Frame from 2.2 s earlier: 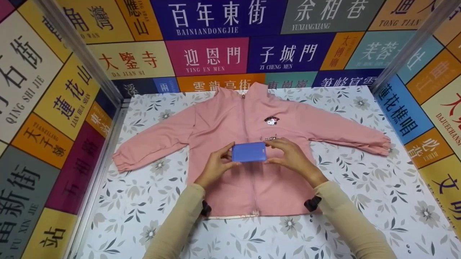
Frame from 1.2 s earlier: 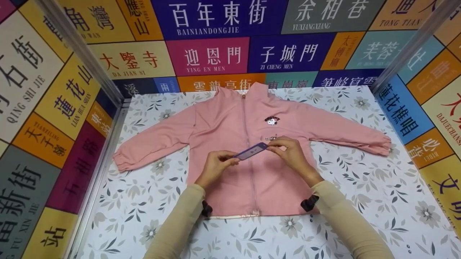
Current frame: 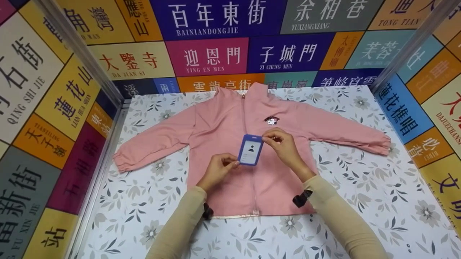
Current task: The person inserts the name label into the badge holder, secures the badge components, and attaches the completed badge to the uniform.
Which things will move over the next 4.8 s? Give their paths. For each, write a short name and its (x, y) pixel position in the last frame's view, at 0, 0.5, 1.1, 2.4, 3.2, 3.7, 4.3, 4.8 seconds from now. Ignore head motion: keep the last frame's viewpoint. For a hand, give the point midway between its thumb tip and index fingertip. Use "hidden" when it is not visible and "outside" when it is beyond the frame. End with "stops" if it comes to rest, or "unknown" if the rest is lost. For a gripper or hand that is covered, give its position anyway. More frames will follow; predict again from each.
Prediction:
metal badge clip with clear strap: (270, 138) (270, 138) (270, 138) (269, 137) (270, 133) (269, 131) (267, 126) (264, 122)
right hand: (267, 135) (271, 129) (280, 129) (276, 136) (277, 132) (276, 128) (272, 123) (270, 117)

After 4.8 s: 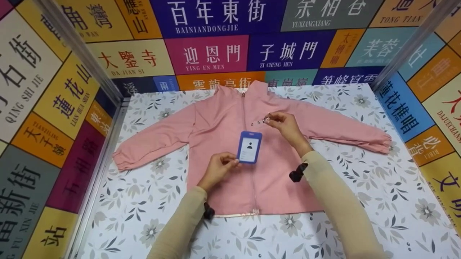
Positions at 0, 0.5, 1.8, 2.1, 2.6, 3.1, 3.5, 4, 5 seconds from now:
metal badge clip with clear strap: (264, 121) (262, 118) (255, 122) (255, 123) (253, 125) (252, 126) (251, 129) (250, 131) (249, 133)
left hand: (243, 157) (244, 158) (244, 158) (244, 158) (244, 157) (243, 154) (247, 147) (252, 140) (254, 137)
right hand: (270, 115) (267, 112) (258, 116) (257, 116) (255, 117) (254, 118) (253, 120) (252, 123) (252, 125)

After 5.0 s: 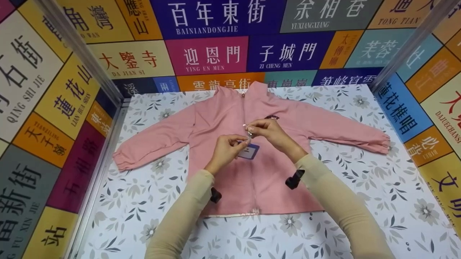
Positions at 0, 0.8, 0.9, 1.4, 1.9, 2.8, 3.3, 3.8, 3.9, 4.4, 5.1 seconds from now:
blue badge holder with name card: (249, 150) (247, 152) (247, 152) (248, 153) (247, 153) (244, 149) (241, 152) (233, 157) (232, 158) (229, 161) (224, 162)
metal badge clip with clear strap: (249, 133) (248, 134) (248, 134) (247, 134) (246, 132) (243, 128) (240, 130) (232, 134) (230, 135) (224, 139) (220, 139)
left hand: (254, 137) (254, 136) (254, 136) (253, 136) (251, 137) (231, 132) (224, 127) (216, 127) (214, 126) (217, 123) (214, 123)
right hand: (252, 125) (251, 125) (251, 125) (250, 124) (248, 123) (247, 119) (243, 120) (237, 126) (236, 127) (230, 130) (227, 132)

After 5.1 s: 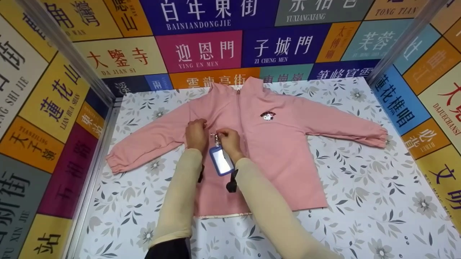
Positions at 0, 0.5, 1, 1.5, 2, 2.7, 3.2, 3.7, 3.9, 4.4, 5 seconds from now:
blue badge holder with name card: (221, 160) (218, 160) (216, 159) (215, 158) (213, 157) (213, 156) (213, 157) (212, 158) (213, 158) (212, 157) (209, 157)
right hand: (223, 130) (219, 130) (216, 131) (215, 128) stops

